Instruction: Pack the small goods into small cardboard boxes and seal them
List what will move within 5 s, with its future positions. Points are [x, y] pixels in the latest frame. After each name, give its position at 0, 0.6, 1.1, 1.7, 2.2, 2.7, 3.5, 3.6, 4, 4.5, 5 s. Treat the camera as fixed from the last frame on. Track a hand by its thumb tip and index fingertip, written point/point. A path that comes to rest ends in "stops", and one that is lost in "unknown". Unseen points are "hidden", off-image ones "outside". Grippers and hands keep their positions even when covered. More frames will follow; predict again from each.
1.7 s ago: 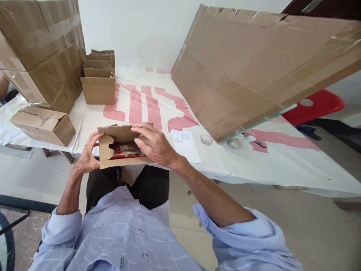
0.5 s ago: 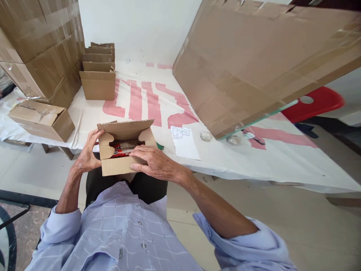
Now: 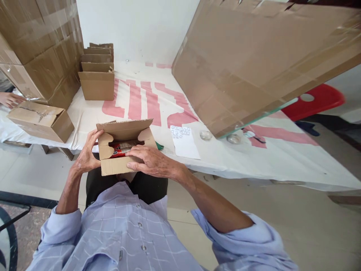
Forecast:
small open cardboard box: [126, 148] [125, 147] [125, 146] [126, 141] [127, 142] [126, 142] [126, 142] [126, 142] [127, 143] [127, 141] [123, 137]
green utility knife: [160, 146] [160, 146] [158, 144] [157, 142] [178, 121] [139, 135] [138, 129] [140, 129] [183, 113] [158, 136] [160, 129]
left hand: [111, 163]/[104, 131] [112, 163]/[105, 131] [112, 161]/[105, 130] [112, 161]/[105, 130] [112, 160]/[105, 130] [112, 162]/[105, 130] [113, 162]/[106, 130] [113, 162]/[106, 130] [113, 165]/[106, 131] [113, 161]/[106, 129] [111, 155]/[103, 125]
right hand: [126, 164]/[125, 161] [119, 155]/[116, 147] [135, 142]/[130, 141] [154, 144]/[155, 143] [176, 131]/[175, 136] [142, 136]/[142, 139] [137, 131]/[137, 133] [140, 131]/[141, 132] [188, 122]/[180, 124] [159, 143]/[160, 139] [142, 137]/[141, 146]

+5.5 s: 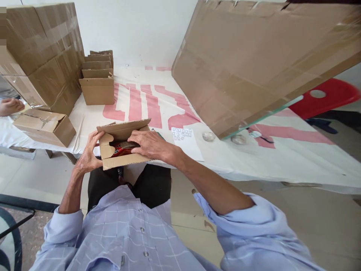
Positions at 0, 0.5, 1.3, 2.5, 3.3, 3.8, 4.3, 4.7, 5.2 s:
small open cardboard box: [124, 146] [124, 148] [126, 144] [131, 151] stops
red snack bag: [124, 148] [120, 149] [127, 112] [134, 96] [131, 115] [129, 116] [124, 109] [121, 114] [120, 115]
left hand: [113, 163]/[106, 132] [113, 162]/[106, 132] [111, 153]/[100, 124] [128, 131]/[121, 110] [129, 138]/[121, 125] [126, 133]/[117, 125] [126, 130]/[117, 118] [125, 121]/[119, 117] [124, 121]/[117, 117]
right hand: [132, 148]/[128, 147] [129, 141]/[130, 148] [141, 109]/[145, 116] [143, 100]/[136, 108] [134, 127]/[129, 119] [135, 123]/[129, 121] [131, 119]/[128, 119] [125, 113]/[124, 116] [124, 113]/[122, 115]

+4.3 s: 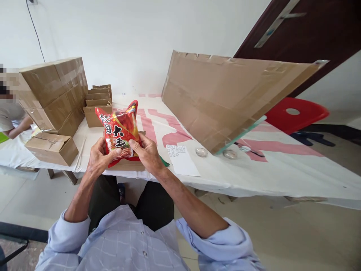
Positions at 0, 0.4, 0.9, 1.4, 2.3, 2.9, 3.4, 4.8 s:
small open cardboard box: [125, 164] [125, 164] [125, 164] [128, 143] [136, 135] [136, 144] [136, 145] [141, 151]
red snack bag: [120, 134] [120, 136] [120, 137] [107, 124] [99, 142] [97, 137] stops
left hand: [123, 149]/[116, 139] [123, 142]/[119, 138] [123, 141]/[117, 138] [113, 134]/[104, 128] [91, 148]/[92, 144] [92, 141]/[94, 134] [113, 151]/[111, 147] [132, 168]/[125, 146]
right hand: [127, 140]/[126, 140] [123, 135]/[123, 137] [123, 135]/[122, 136] [122, 154]/[120, 146] [143, 156]/[131, 150] [140, 160]/[131, 159] [138, 163]/[130, 159] unknown

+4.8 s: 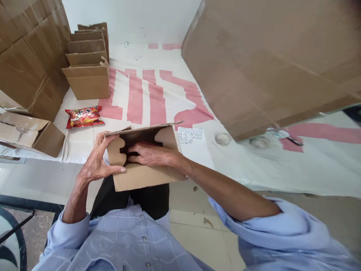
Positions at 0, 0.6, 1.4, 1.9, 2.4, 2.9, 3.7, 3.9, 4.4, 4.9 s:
small open cardboard box: [144, 158] [135, 163] [141, 151] [139, 145] [108, 94] [94, 70] [120, 64] [126, 69] [134, 102] [122, 107]
red snack bag: [84, 117] [84, 117] [87, 124] [88, 128] [89, 133] [92, 136] [88, 136] [88, 135] [88, 129] [84, 122]
left hand: [128, 171]/[120, 137] [115, 174]/[104, 143] unknown

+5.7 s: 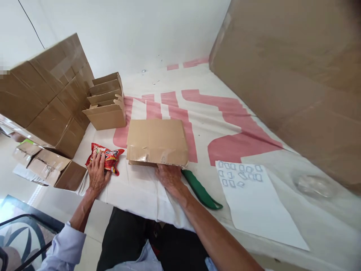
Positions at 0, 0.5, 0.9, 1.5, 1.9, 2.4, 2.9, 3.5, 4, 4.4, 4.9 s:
small open cardboard box: [157, 143] [157, 145] [159, 145] [130, 133] [106, 132] [99, 121] stops
red snack bag: [105, 158] [106, 159] [105, 159] [106, 160] [108, 162] [105, 160] [109, 147] [104, 146] [104, 140] stops
green utility knife: [201, 191] [201, 191] [201, 191] [201, 191] [201, 191] [201, 191] [201, 191] [201, 191] [201, 191] [201, 191] [188, 179]
small taped cardboard box: [58, 171] [58, 171] [58, 171] [58, 171] [58, 171] [58, 171] [58, 171] [58, 171] [64, 162] [82, 168] [114, 176]
left hand: [108, 169]/[104, 154] [107, 169]/[105, 155] [107, 170]/[104, 155] [110, 171]/[107, 157] [112, 172]/[109, 159] [104, 166]/[101, 158] [112, 160]/[110, 146] [112, 157]/[113, 145] [67, 173]/[68, 153] [96, 183]/[99, 155] [95, 187]/[89, 161]
right hand: [158, 166]/[152, 155] [157, 166]/[151, 155] [158, 164]/[151, 157] [138, 144]/[131, 144] [108, 139]/[107, 140] [130, 151]/[126, 143] [163, 196]/[159, 188] [165, 199]/[160, 194] [162, 188]/[156, 185] [163, 189]/[156, 186] [187, 190]/[183, 180]

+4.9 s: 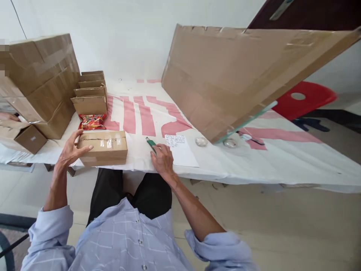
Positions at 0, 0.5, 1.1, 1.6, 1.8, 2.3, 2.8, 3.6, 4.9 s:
green utility knife: [152, 145] [152, 142] [108, 146] [102, 146] [101, 145] [125, 141] [149, 148] [152, 160] hidden
small taped cardboard box: [103, 148] [106, 152] [111, 155] [110, 156] [111, 155] stops
left hand: [93, 145]/[85, 130] [91, 153]/[82, 142] [96, 159]/[86, 151] [97, 159]/[87, 152] [98, 160]/[88, 152] [97, 159]/[87, 152] [96, 158]/[87, 150] [96, 155]/[87, 149] [88, 151]/[88, 148]
right hand: [152, 152]/[150, 148] [155, 146]/[152, 143] [111, 147]/[110, 149] [106, 145]/[106, 149] [106, 143]/[107, 147] [127, 139]/[133, 143] [149, 148]/[150, 148] [128, 143]/[127, 140] [132, 143]/[128, 143]

